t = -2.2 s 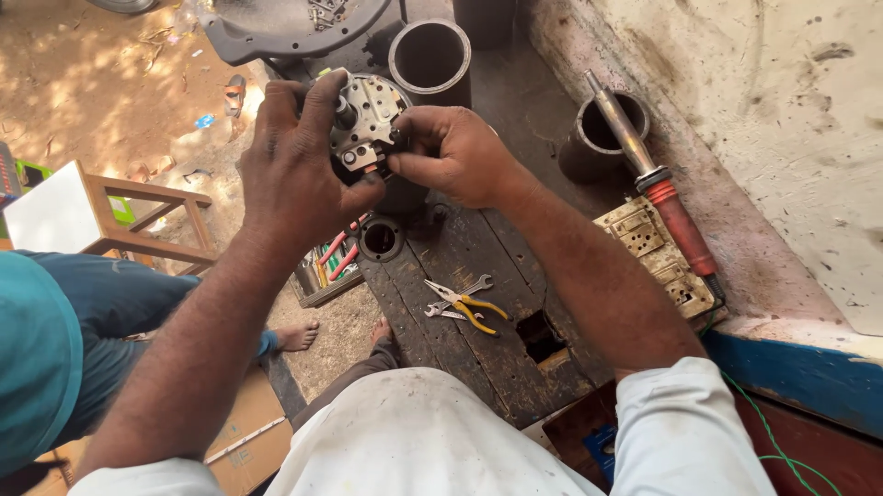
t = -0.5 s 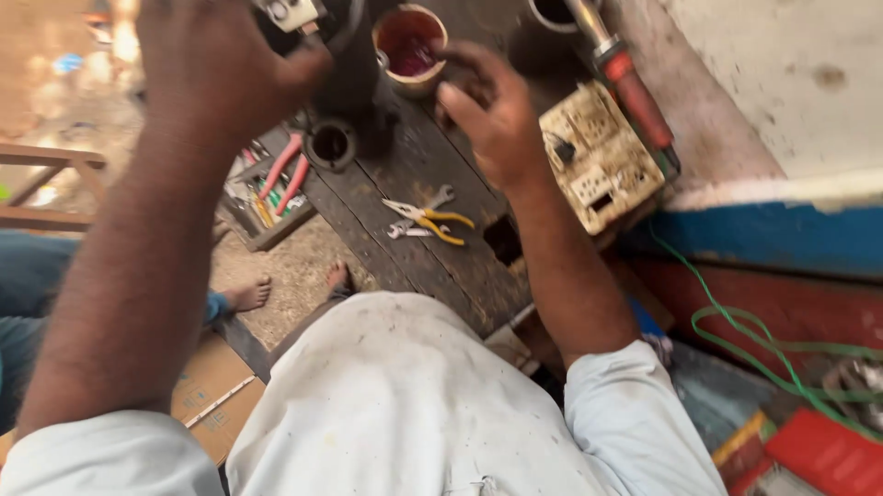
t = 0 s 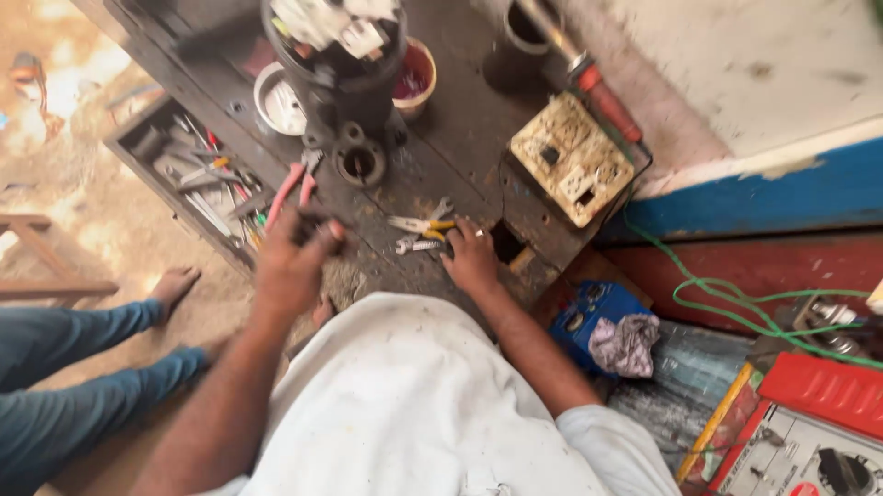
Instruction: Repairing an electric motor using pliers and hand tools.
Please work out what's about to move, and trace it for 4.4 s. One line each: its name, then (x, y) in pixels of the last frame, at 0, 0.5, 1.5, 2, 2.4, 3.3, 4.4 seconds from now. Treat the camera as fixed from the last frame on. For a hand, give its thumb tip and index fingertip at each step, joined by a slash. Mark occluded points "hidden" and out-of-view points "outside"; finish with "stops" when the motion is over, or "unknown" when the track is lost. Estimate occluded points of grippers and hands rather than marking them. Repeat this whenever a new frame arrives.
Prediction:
yellow-handled needle-nose pliers: (428, 227) (465, 222) (425, 34) (406, 27) (402, 26) (393, 157) (401, 134)
silver motor brush holder plate: (335, 17) (335, 17) (335, 17) (318, 3) (315, 5) outside (305, 5)
left hand: (336, 228)/(333, 204) (356, 226)/(366, 222) (314, 110)/(262, 54) (345, 104)/(318, 18) (356, 89)/(317, 24) (326, 73)/(298, 17) (326, 73)/(300, 22)
right hand: (442, 257)/(449, 234) (460, 245)/(455, 241) (382, 94)/(385, 85) (367, 86)/(371, 75) (361, 82)/(366, 77) (431, 194)/(396, 212) (436, 154)/(424, 186)

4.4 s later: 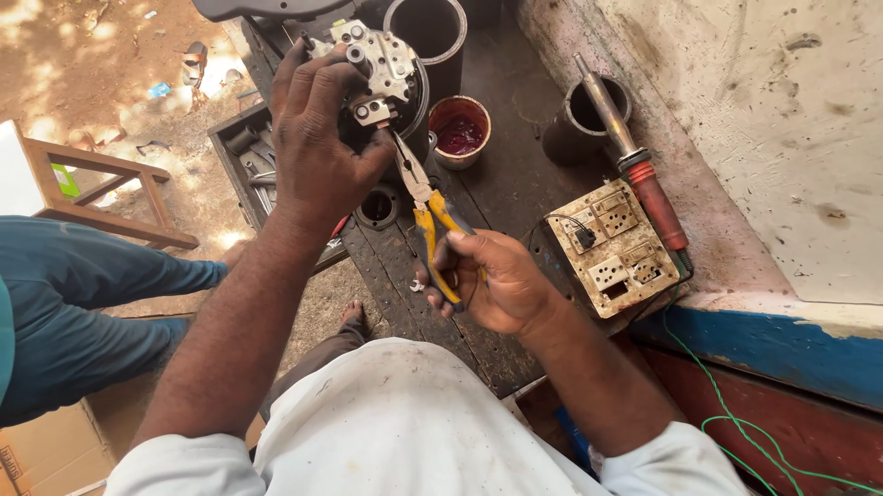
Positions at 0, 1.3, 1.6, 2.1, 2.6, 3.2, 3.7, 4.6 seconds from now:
yellow-handled needle-nose pliers: (429, 207) (439, 205) (470, 204) (451, 188) (441, 196) (471, 187) (435, 88) (444, 165)
right hand: (464, 228)/(444, 258) (455, 250)/(439, 256) (468, 264)/(482, 247) (461, 254)/(488, 215) (437, 258)/(468, 242) (458, 249)/(478, 240) (396, 140)/(403, 125) (425, 208)/(434, 186)

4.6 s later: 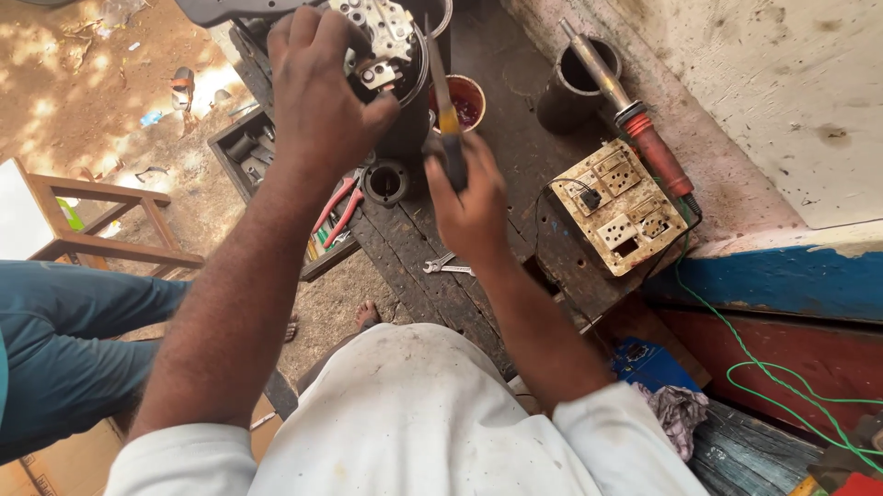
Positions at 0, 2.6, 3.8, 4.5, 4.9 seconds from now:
yellow-handled needle-nose pliers: (447, 120) (424, 159) (446, 116) (420, 191) (411, 184)
silver motor brush holder plate: (373, 32) hidden (342, 21) (349, 29) (345, 40)
left hand: (381, 94)/(354, 46) (401, 75)/(386, 63) (356, 94)/(334, 41) (366, 102)/(346, 46) (360, 109)/(360, 34)
right hand: (432, 163)/(438, 144) (426, 216)/(456, 200) (426, 159)/(433, 144) (420, 231)/(412, 218) (432, 222)/(407, 222)

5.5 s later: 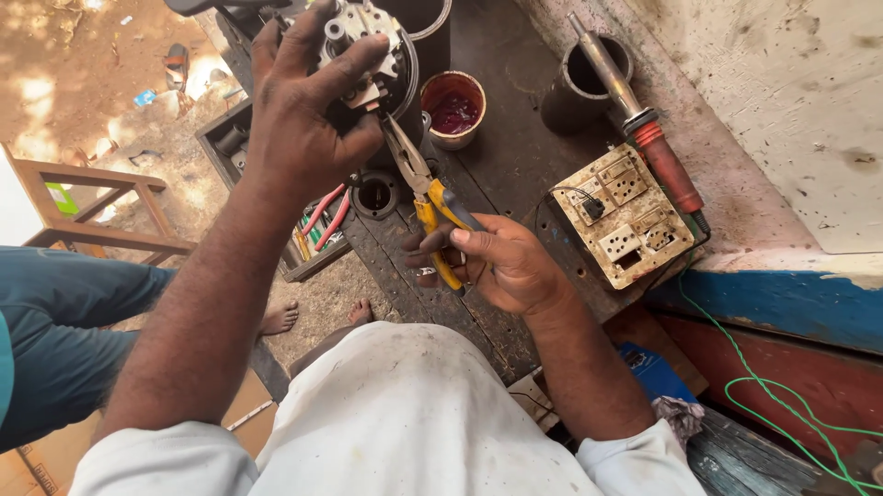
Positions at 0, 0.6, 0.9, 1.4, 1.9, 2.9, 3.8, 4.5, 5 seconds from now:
yellow-handled needle-nose pliers: (428, 194) (437, 183) (444, 182) (439, 174) (441, 193) (457, 191) (424, 195) (437, 196) (443, 189)
left hand: (364, 120)/(377, 48) (372, 119)/(382, 46) (376, 121)/(388, 45) (373, 115)/(385, 36) (368, 114)/(382, 43) (371, 132)/(388, 42) (380, 129)/(395, 56) (382, 132)/(398, 78) (379, 128)/(400, 77)
right hand: (459, 230)/(425, 237) (471, 213)/(452, 238) (460, 214)/(452, 246) (449, 224)/(459, 249) (460, 234)/(436, 242) (461, 246)/(471, 227) (470, 228)/(440, 254) (471, 226)/(460, 253) (468, 227)/(465, 252)

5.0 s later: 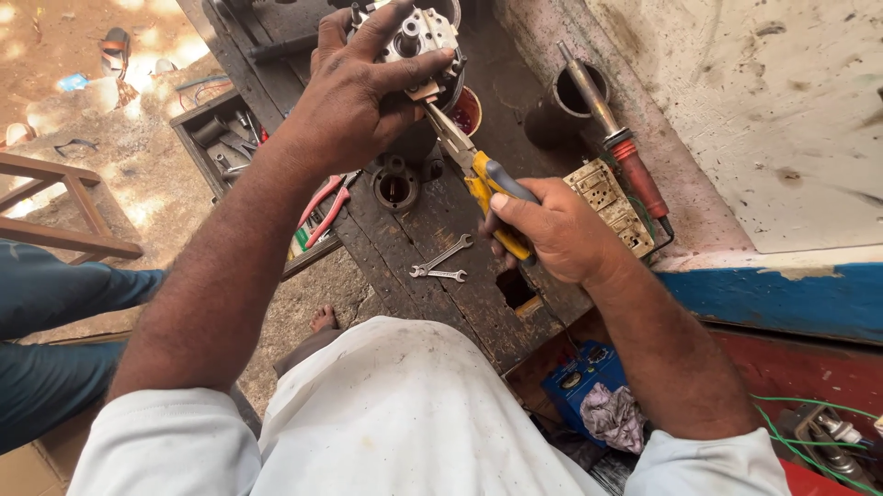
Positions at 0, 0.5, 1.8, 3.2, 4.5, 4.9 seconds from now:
yellow-handled needle-nose pliers: (476, 167) (499, 187) (484, 153) (461, 184) (456, 166) (472, 187)
silver motor brush holder plate: (411, 48) (415, 43) (399, 33) (385, 35) (375, 20) (385, 30)
left hand: (415, 112)/(443, 66) (409, 110)/(437, 51) (428, 125)/(435, 45) (411, 151)/(416, 40) (421, 152)/(420, 48) (389, 117)/(408, 29)
right hand: (500, 200)/(490, 226) (495, 239)/(496, 225) (482, 210)/(509, 190) (450, 237)/(465, 222) (456, 219)/(481, 231) (466, 239)/(485, 234)

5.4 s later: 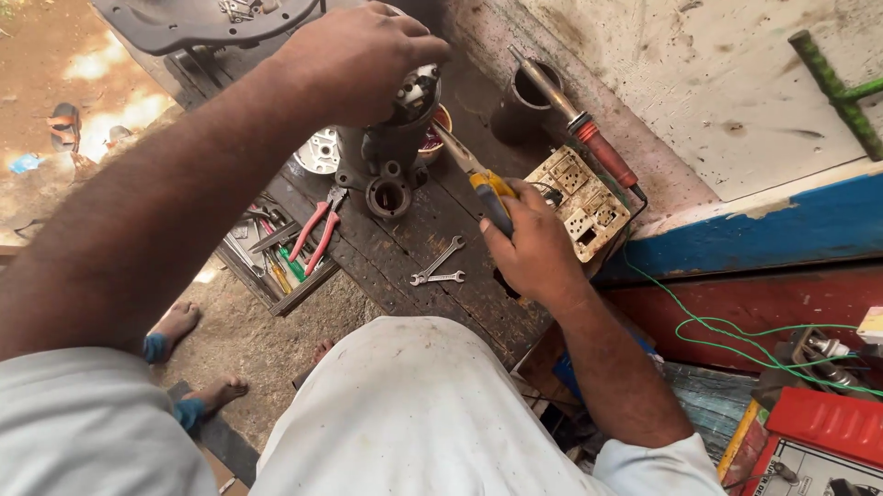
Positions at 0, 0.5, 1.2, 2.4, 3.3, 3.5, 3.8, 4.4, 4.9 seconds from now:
yellow-handled needle-nose pliers: (480, 176) (466, 230) (440, 270) (449, 209) (448, 166) (448, 163) (453, 151) (454, 143) (466, 161)
silver motor brush holder plate: (411, 77) (392, 69) (392, 69) (400, 47) (390, 48) (395, 49) (397, 48) (396, 39) (409, 34)
left hand: (372, 83)/(448, 53) (443, 168)/(460, 146) (408, 224)/(417, 244) (348, 68)/(414, 19) (355, 97)/(411, 49) (360, 101)/(413, 54) (364, 97)/(412, 48) (367, 90)/(420, 42) (423, 139)/(430, 45)
right hand: (486, 224)/(498, 203) (525, 231)/(489, 280) (504, 276)/(458, 274) (473, 256)/(448, 248) (472, 201)/(458, 207) (475, 198)/(463, 206) (485, 177)/(470, 199) (493, 159)/(470, 182) (508, 186)/(478, 191)

